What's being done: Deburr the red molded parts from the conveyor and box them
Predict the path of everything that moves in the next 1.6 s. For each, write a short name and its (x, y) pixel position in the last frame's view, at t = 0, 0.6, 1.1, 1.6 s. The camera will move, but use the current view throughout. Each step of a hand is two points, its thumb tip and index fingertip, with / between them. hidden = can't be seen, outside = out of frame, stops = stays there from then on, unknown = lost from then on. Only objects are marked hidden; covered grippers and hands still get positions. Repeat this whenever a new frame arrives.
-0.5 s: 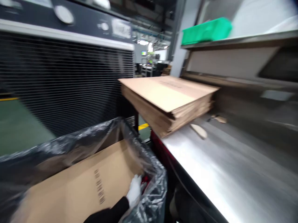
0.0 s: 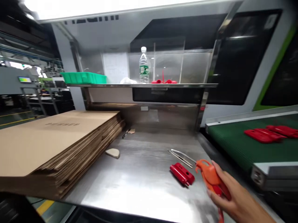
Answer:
red molded part: (182, 174) (187, 175) (175, 200) outside
orange air blow gun: (209, 174) (243, 170) (162, 165) (155, 173)
slim metal deburring knife: (181, 159) (181, 159) (181, 159) (174, 155)
right hand: (208, 188)/(209, 163) (219, 178)/(215, 159) (148, 163)/(152, 159) (173, 154)/(176, 150)

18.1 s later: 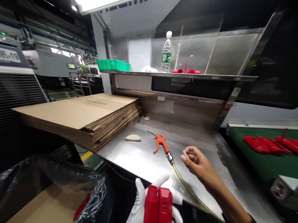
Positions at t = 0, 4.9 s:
left hand: (161, 187)/(170, 184) (169, 181)/(166, 182)

